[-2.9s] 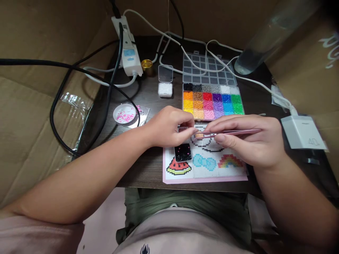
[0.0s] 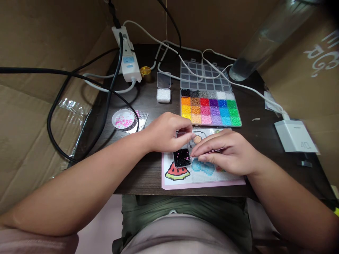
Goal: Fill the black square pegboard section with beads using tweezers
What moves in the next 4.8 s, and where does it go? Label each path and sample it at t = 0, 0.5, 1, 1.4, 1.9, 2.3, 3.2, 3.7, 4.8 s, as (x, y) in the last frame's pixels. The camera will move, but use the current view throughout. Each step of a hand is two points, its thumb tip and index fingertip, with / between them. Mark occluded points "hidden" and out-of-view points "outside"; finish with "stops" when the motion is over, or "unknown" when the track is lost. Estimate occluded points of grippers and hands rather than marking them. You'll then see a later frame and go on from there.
pink tweezers: (209, 152) (209, 151) (230, 144) (250, 131) (231, 134) (227, 137) (226, 139) (214, 148) (206, 151)
right hand: (198, 158)/(192, 160) (199, 158)/(193, 160) (213, 150)/(208, 151) (232, 136)/(232, 134) (218, 140)/(215, 140) (215, 144)/(211, 145) (215, 146)/(211, 146) (202, 157)/(197, 157) (197, 158)/(191, 159)

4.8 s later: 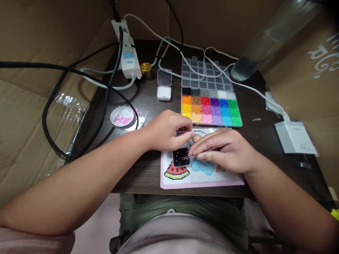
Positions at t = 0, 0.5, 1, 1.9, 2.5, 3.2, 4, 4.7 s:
pink tweezers: (207, 150) (214, 147) (236, 132) (224, 139) stops
right hand: (197, 157)/(191, 159) (202, 154)/(197, 155) (221, 138)/(218, 139) (212, 146)/(208, 145) (214, 146)/(209, 146) stops

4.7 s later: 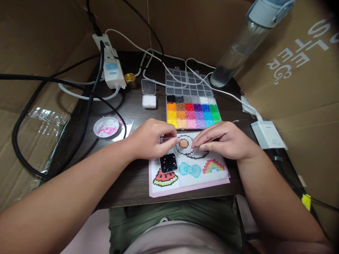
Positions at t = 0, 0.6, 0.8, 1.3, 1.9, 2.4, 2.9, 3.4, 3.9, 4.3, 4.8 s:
pink tweezers: (207, 143) (227, 107) (230, 106) (230, 107) (231, 108) (239, 129) (201, 178) (194, 180) stops
right hand: (198, 149)/(194, 148) (226, 103)/(224, 106) (232, 102)/(230, 102) (228, 104)/(227, 106) (225, 108)/(227, 105) (219, 128)/(220, 124) (189, 176)/(186, 166) (186, 176)/(178, 172) stops

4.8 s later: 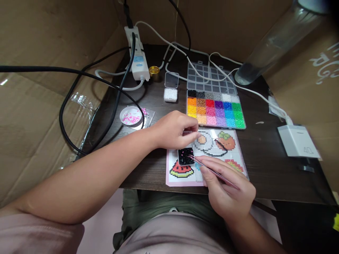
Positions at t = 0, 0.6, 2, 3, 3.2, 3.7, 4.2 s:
pink tweezers: (214, 172) (211, 172) (211, 171) (226, 180) (250, 169) (236, 162) (231, 162)
right hand: (203, 168)/(199, 163) (201, 167)/(196, 163) (201, 166)/(194, 162) (212, 174)/(212, 170) (232, 164)/(231, 157) (222, 156)/(220, 150) (219, 157)/(216, 151)

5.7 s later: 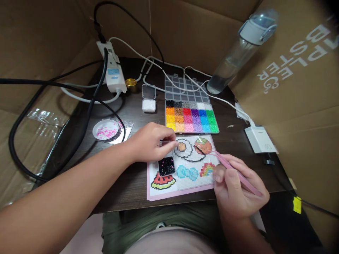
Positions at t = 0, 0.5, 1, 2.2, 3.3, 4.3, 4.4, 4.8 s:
pink tweezers: (235, 173) (237, 175) (195, 180) (191, 183) stops
right hand: (226, 169)/(227, 163) (226, 172)/(232, 163) (186, 177)/(180, 173) (183, 180)/(177, 178) stops

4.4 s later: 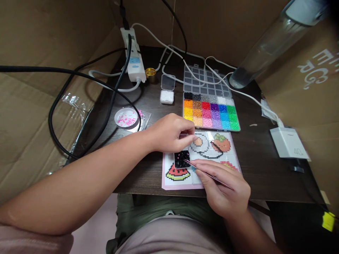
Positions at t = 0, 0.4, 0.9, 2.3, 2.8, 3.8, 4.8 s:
pink tweezers: (209, 175) (211, 176) (243, 162) (228, 162) (227, 161) (213, 179) (212, 176)
right hand: (199, 171)/(193, 169) (202, 171)/(195, 170) (226, 159)/(226, 154) (216, 158)/(211, 154) (215, 157)/(212, 154) (203, 175)/(198, 172) (201, 173)/(196, 171)

